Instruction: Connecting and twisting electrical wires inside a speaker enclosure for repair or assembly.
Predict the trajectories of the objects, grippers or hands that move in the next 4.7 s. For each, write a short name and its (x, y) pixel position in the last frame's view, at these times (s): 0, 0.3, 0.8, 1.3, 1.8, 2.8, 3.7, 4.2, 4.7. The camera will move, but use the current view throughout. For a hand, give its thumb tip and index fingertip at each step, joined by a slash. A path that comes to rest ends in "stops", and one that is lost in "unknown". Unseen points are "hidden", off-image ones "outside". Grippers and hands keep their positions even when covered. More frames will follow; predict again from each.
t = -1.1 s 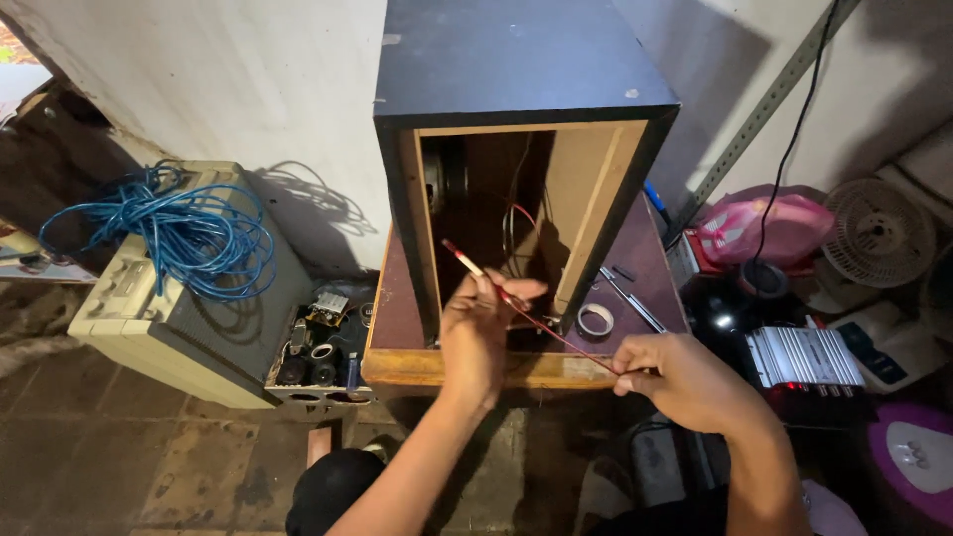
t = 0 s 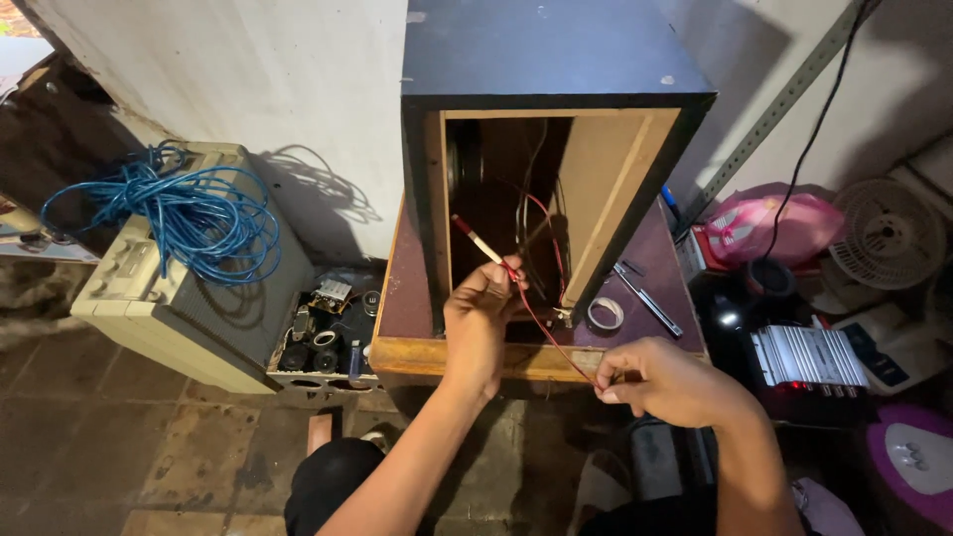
red wire with white sleeve: (515, 278) (520, 283) (517, 319) (502, 328) (506, 329) (517, 328) stops
left hand: (504, 266)/(524, 261) (514, 276)/(529, 272) (518, 317)/(523, 320) (492, 308)/(498, 302) (488, 310)/(504, 304) (508, 309)/(515, 304) (516, 316)/(516, 298) (508, 313)/(509, 298) (516, 317)/(512, 292)
right hand: (610, 395)/(600, 398) (601, 386)/(592, 395) (525, 339)/(525, 324) (507, 339)/(505, 338) (513, 341)/(511, 336) (520, 336)/(518, 335) (532, 352)/(530, 320) (625, 328)/(612, 314) (636, 302)/(639, 289)

